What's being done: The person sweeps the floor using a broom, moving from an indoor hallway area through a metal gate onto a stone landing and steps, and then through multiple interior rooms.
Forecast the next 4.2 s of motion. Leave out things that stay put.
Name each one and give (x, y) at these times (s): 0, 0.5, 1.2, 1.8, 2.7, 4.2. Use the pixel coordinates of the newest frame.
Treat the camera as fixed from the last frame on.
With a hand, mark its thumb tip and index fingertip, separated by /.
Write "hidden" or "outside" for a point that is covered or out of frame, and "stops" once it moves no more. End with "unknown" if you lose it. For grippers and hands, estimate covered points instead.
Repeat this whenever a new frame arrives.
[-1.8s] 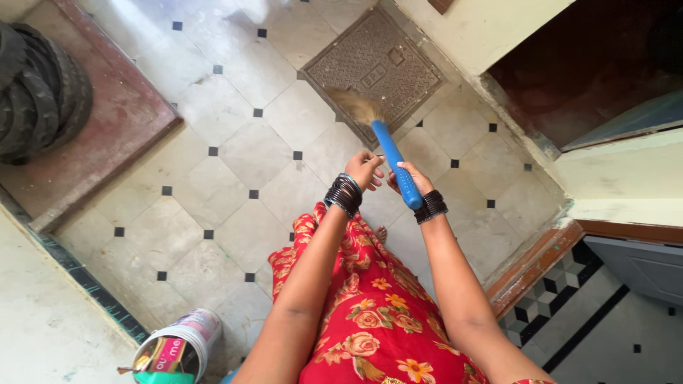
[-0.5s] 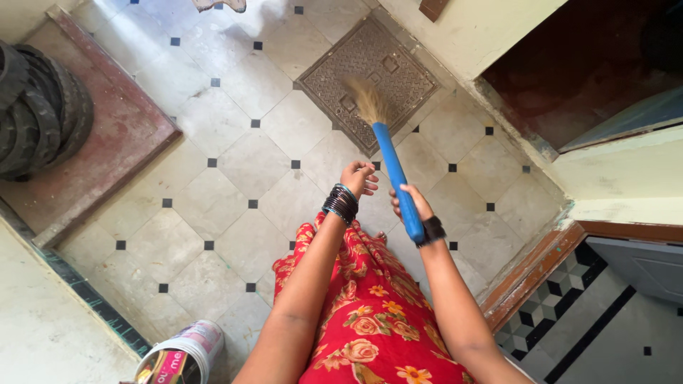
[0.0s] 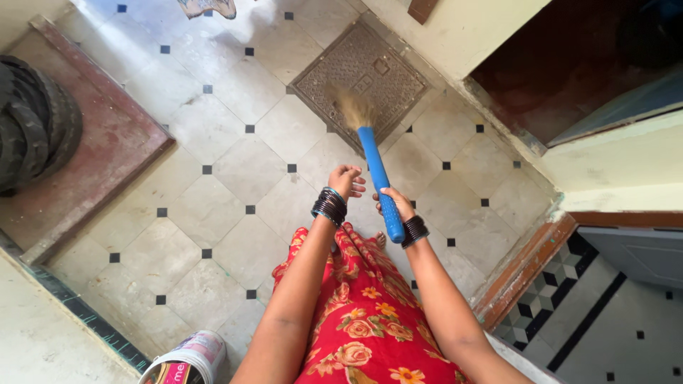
grass broom with blue handle: (370, 147) (338, 143) (312, 149) (265, 87) (167, 71) (216, 189)
left hand: (356, 170)/(358, 170) (341, 177)/(336, 174) (279, 156)/(282, 163) (246, 122)/(257, 123) (155, 115)/(164, 102) (180, 216)/(197, 204)
right hand: (384, 189)/(378, 191) (369, 183)/(360, 184) (278, 160)/(277, 162) (251, 133)/(248, 136) (172, 114)/(171, 119) (197, 211)/(188, 212)

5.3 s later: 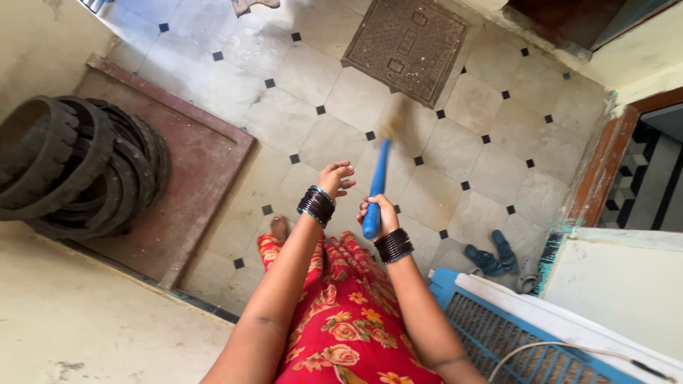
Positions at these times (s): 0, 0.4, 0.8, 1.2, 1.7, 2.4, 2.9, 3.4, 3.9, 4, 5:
grass broom with blue handle: (383, 158) (315, 162) (260, 79) (375, 118) (365, 86) (488, 101) (495, 84) outside (538, 67) (536, 78) outside
left hand: (349, 168)/(348, 164) (274, 132)/(278, 127) (250, 129)/(250, 113) (311, 137)/(319, 125) (341, 100)/(338, 97) (450, 134)/(444, 138) (461, 86)/(458, 98) (470, 43)/(462, 54) (503, 79)/(492, 93) (503, 79)/(492, 92) (531, 65)/(524, 73)
right hand: (372, 198)/(367, 199) (282, 165)/(282, 169) (311, 125)/(291, 124) (355, 152)/(357, 154) (338, 117)/(336, 121) (445, 129)/(447, 127) (456, 84)/(452, 85) (467, 41)/(461, 49) (495, 82)/(489, 83) (495, 84)/(490, 83) (539, 59)/(531, 67)

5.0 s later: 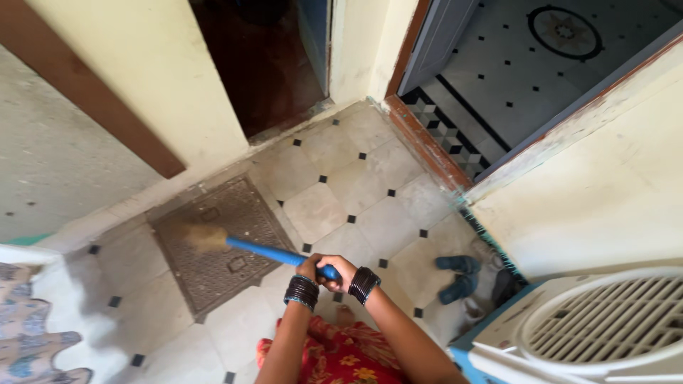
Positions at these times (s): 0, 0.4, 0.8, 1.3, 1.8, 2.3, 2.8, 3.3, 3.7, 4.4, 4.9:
grass broom with blue handle: (251, 247) (355, 194) (367, 218) (239, 249) (242, 243) (276, 246) (170, 299) (208, 258) (195, 280) (203, 276) (172, 281)
left hand: (319, 252)/(323, 257) (365, 242)/(365, 245) (361, 248)/(362, 252) (268, 269)/(269, 272) (290, 265)/(288, 265) (277, 285)/(280, 286) (220, 303)/(220, 303) (235, 293)/(237, 293) (204, 316)/(208, 316) (224, 318)/(230, 315) (191, 302)/(196, 299)
right hand: (320, 263)/(323, 273) (384, 238)/(372, 240) (376, 241)/(368, 240) (329, 259)/(323, 259) (328, 266)/(322, 266) (303, 272)/(297, 272) (273, 289)/(267, 290) (281, 285)/(275, 286) (271, 294)/(267, 294) (231, 307)/(230, 313) (173, 302)/(188, 286)

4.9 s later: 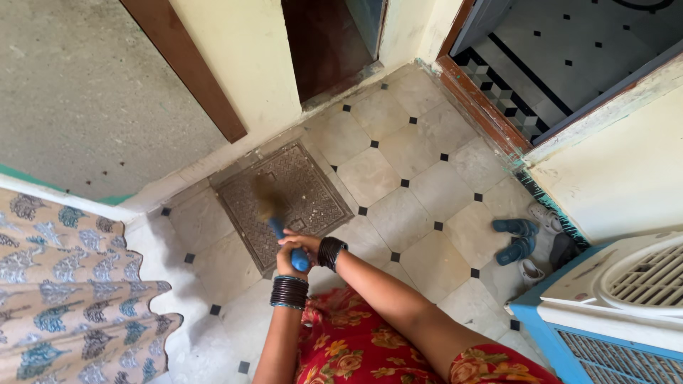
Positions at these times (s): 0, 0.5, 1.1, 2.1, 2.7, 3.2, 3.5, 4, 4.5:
grass broom with blue handle: (276, 224) (262, 204) (239, 254) (250, 265) (228, 235) (224, 250) (186, 276) (169, 249) (144, 298)
left hand: (296, 243)/(297, 242) (297, 228)/(299, 231) (277, 264)/(278, 264) (254, 301)/(260, 299) (236, 276)/(236, 276) (230, 286)/(213, 291) (219, 299)/(217, 302) (212, 305)/(215, 307) (200, 325)/(207, 324)
right hand: (283, 242)/(287, 231) (283, 230)/(280, 218) (268, 266)/(265, 271) (248, 296)/(245, 302) (246, 252)/(239, 260) (225, 286)/(228, 291) (223, 290)/(225, 294) (193, 282)/(198, 283) (196, 297)/(193, 292)

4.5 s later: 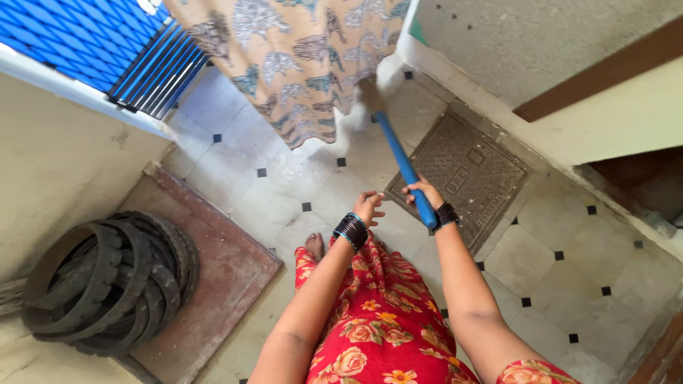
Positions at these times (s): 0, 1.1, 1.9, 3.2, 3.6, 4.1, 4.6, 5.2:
grass broom with blue handle: (391, 137) (330, 180) (252, 210) (84, 180) (67, 135) (107, 187) (112, 178) (121, 175)
left hand: (382, 195)/(374, 193) (334, 216)/(335, 226) (247, 253)/(249, 261) (82, 175)/(96, 172) (93, 184)/(106, 182) (135, 183)/(139, 180) (148, 189)/(152, 187) (172, 189)/(172, 185)
right hand: (408, 183)/(407, 175) (323, 222)/(324, 218) (236, 264)/(235, 265) (66, 171)/(66, 176) (78, 199)/(88, 196) (145, 198)/(148, 206) (151, 194)/(158, 199) (161, 218)/(174, 201)

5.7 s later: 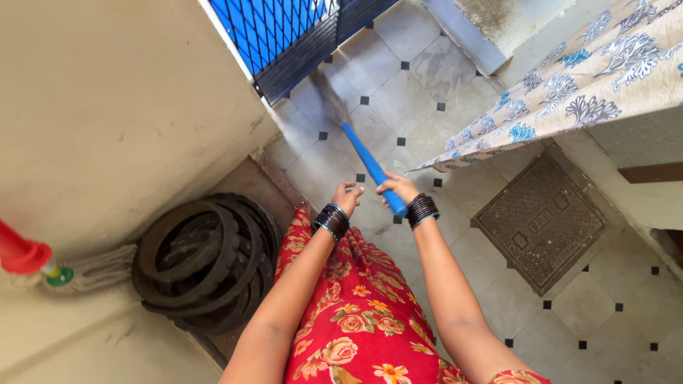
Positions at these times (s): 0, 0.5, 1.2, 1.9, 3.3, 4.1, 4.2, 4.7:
grass broom with blue handle: (354, 140) (354, 110) outside outside outside outside outside outside
blue and black metal gate leaf: (275, 41) (275, 41) (275, 41) (275, 41) outside outside outside outside
blue and black metal gate leaf: (364, 15) (364, 15) (364, 15) (364, 15) outside outside outside outside
left hand: (362, 188)/(353, 183) (347, 141)/(342, 138) outside outside outside outside outside outside
right hand: (381, 189)/(384, 173) (384, 152)/(387, 144) outside outside outside outside outside outside

